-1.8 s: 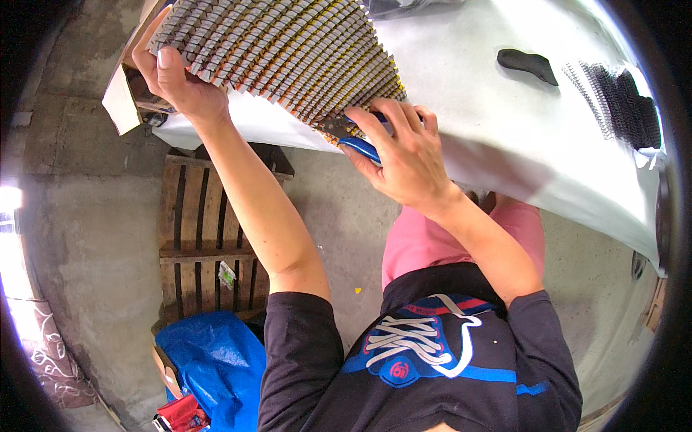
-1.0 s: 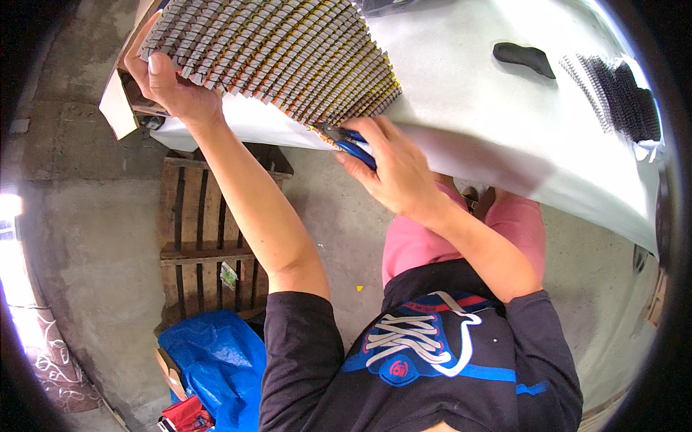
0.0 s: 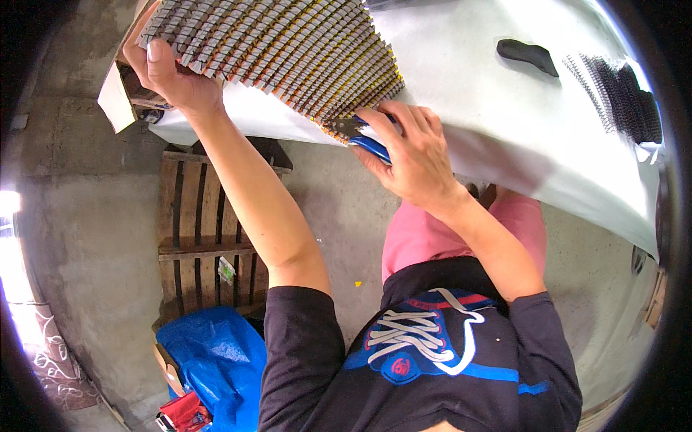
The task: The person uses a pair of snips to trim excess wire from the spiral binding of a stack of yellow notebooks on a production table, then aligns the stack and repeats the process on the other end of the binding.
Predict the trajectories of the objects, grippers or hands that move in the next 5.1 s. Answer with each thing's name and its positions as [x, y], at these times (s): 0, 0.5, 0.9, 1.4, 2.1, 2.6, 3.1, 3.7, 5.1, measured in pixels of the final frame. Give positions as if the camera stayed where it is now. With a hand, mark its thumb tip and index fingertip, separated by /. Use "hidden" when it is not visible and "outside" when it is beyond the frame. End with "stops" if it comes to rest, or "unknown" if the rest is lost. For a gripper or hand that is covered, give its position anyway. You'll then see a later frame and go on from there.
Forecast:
blue-handled snips: [361, 134] [360, 134] [360, 138] [359, 145] [363, 139] [366, 146] [362, 149] [368, 147] [372, 150]
right hand: [359, 151]/[363, 117] [353, 150]/[355, 131] [359, 153]/[363, 122] [349, 156]/[353, 142] [360, 151]/[362, 122] [360, 156]/[364, 125] [353, 160]/[351, 144] [363, 158]/[366, 133] [364, 162]/[370, 139]

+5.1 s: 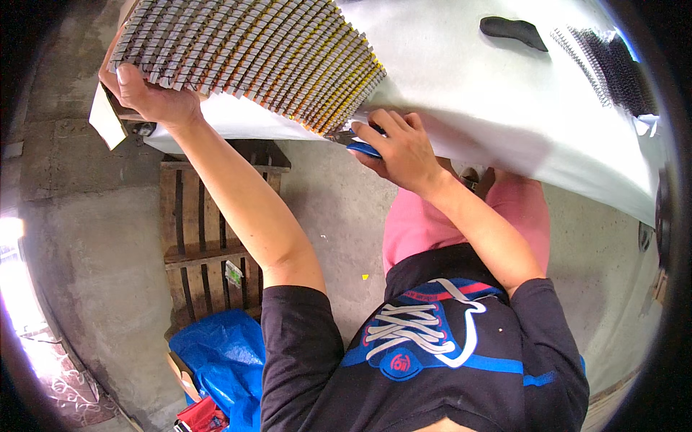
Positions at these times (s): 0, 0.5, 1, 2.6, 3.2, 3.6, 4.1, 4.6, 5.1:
blue-handled snips: [359, 141] [364, 146] [367, 143] [411, 141] [541, 86] stops
stack of yellow spiral notebooks: [257, 56] [255, 59] [259, 57] [254, 48] [250, 31] [280, 34] [294, 24] [312, 14] outside
left hand: [112, 75]/[125, 39] [117, 74]/[125, 40] [120, 71]/[126, 37] [116, 83]/[132, 37] [97, 112]/[119, 44] [265, 55]/[293, 41] [270, 70]/[304, 49] [276, 89]/[283, 92] [320, 90]/[309, 76]
right hand: [354, 155]/[359, 131] [361, 158]/[369, 131] [361, 155]/[365, 127] [411, 151]/[415, 121] [433, 81]/[444, 32] [368, 104]/[365, 80] [347, 26]/[332, 46] [386, 28]/[379, 27] [370, 102]/[392, 21]

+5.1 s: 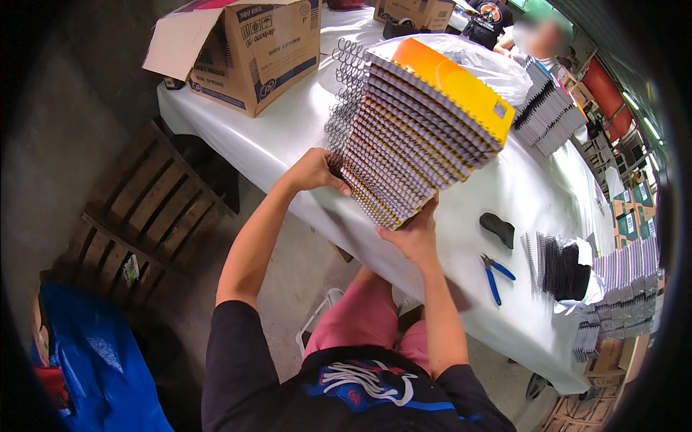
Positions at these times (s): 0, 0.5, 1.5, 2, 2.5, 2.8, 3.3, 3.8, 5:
stack of yellow spiral notebooks: [413, 135] [421, 139] [408, 141] [388, 130] [428, 131] [403, 124] [407, 128] [422, 138] [435, 133]
left hand: [346, 192]/[344, 174] [365, 226]/[355, 216] [322, 129]/[343, 121] [304, 124]/[325, 116] unknown
right hand: [379, 228]/[433, 183] [417, 227]/[405, 204] [482, 183]/[445, 149] [458, 176]/[434, 156] [384, 193]/[404, 159] [339, 218]/[347, 189] [329, 220]/[339, 192] [518, 127]/[470, 93] [315, 233]/[322, 203]

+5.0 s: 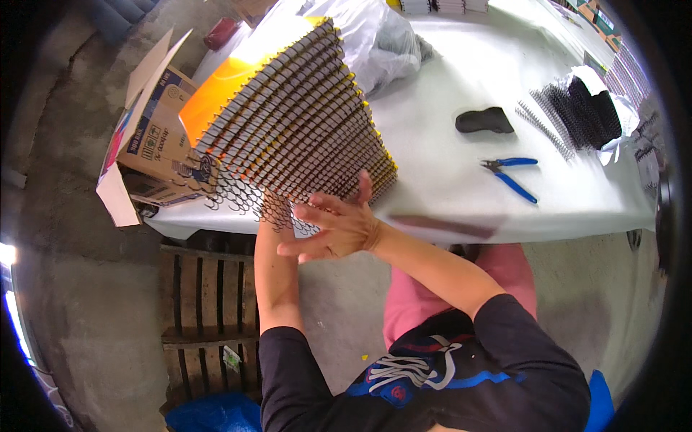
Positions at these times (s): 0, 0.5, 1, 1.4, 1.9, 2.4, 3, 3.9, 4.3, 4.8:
blue-handled snips: [506, 172] [506, 172] [502, 176] [379, 244] [366, 233] [364, 231] [364, 230] [372, 232] [366, 230] [367, 226]
stack of yellow spiral notebooks: [294, 119] [295, 120] [315, 154] stops
right hand: [299, 261]/[277, 241] [318, 244]/[303, 239] [498, 185]/[503, 157] [389, 253]/[383, 228] [377, 241]/[375, 220] [379, 236]/[381, 224] stops

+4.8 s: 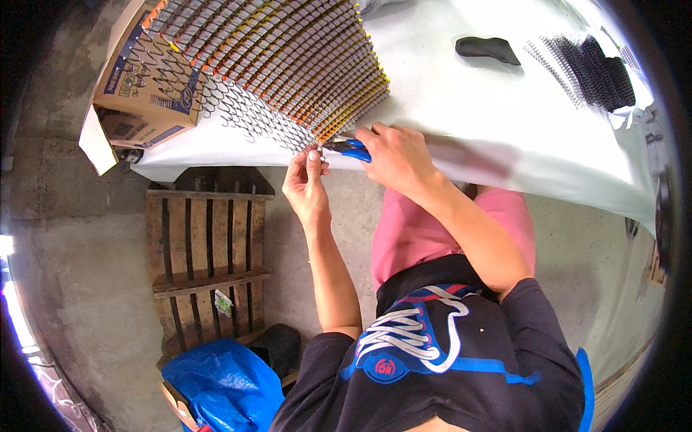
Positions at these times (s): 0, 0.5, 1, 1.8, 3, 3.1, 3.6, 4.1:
blue-handled snips: [350, 148] [344, 143] [351, 137] [342, 138] [349, 142] [345, 135] [339, 135] [337, 131]
bunch of black wire offcuts: [316, 160] [306, 166] [316, 168] [294, 158] [313, 155] [307, 166] [284, 157] [285, 161]
left hand: [312, 152]/[311, 145] [311, 152]/[309, 144] [300, 165]/[310, 149] [298, 138]/[302, 134] [295, 151]/[302, 141] [287, 156]/[298, 140] [287, 137]/[292, 134] [289, 140]/[294, 133]
right hand: [364, 161]/[367, 143] [359, 153]/[356, 131] [363, 145]/[363, 124] [364, 149]/[360, 132] [362, 150]/[357, 128] [360, 144]/[355, 118] [356, 141]/[353, 127] [351, 143]/[347, 116]

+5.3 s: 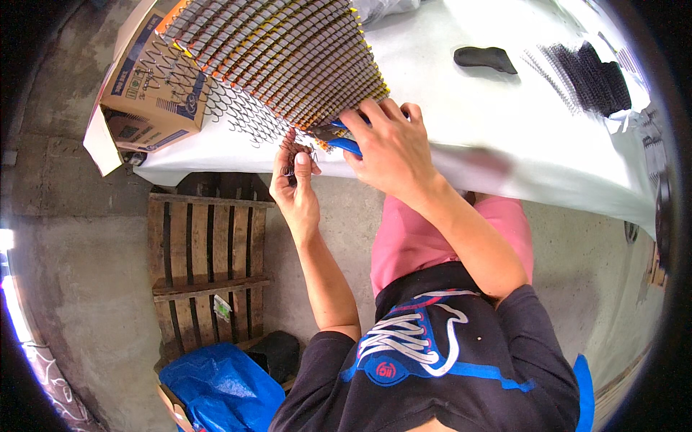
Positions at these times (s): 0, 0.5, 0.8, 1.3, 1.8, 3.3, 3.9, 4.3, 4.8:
blue-handled snips: [338, 136] [340, 139] [336, 132] [337, 135] [325, 132] [493, 136] [493, 137] [470, 135] [331, 127]
bunch of black wire offcuts: [292, 170] [299, 169] [290, 165] [276, 161] [280, 161] hidden hidden hidden hidden
left hand: [301, 152]/[292, 133] [283, 158]/[293, 141] [265, 156]/[280, 133] [282, 139]/[280, 130] [288, 137]/[286, 128] [169, 48]/[179, 41] [92, 25]/outside [240, 155]/[220, 124] [267, 124]/[262, 118]
right hand: [347, 149]/[349, 124] [356, 151]/[351, 131] [344, 139]/[346, 118] [351, 145]/[347, 126] [341, 144]/[342, 128] [489, 145]/[497, 126] [488, 141]/[499, 121] [468, 154]/[470, 120] [342, 142]/[337, 105]

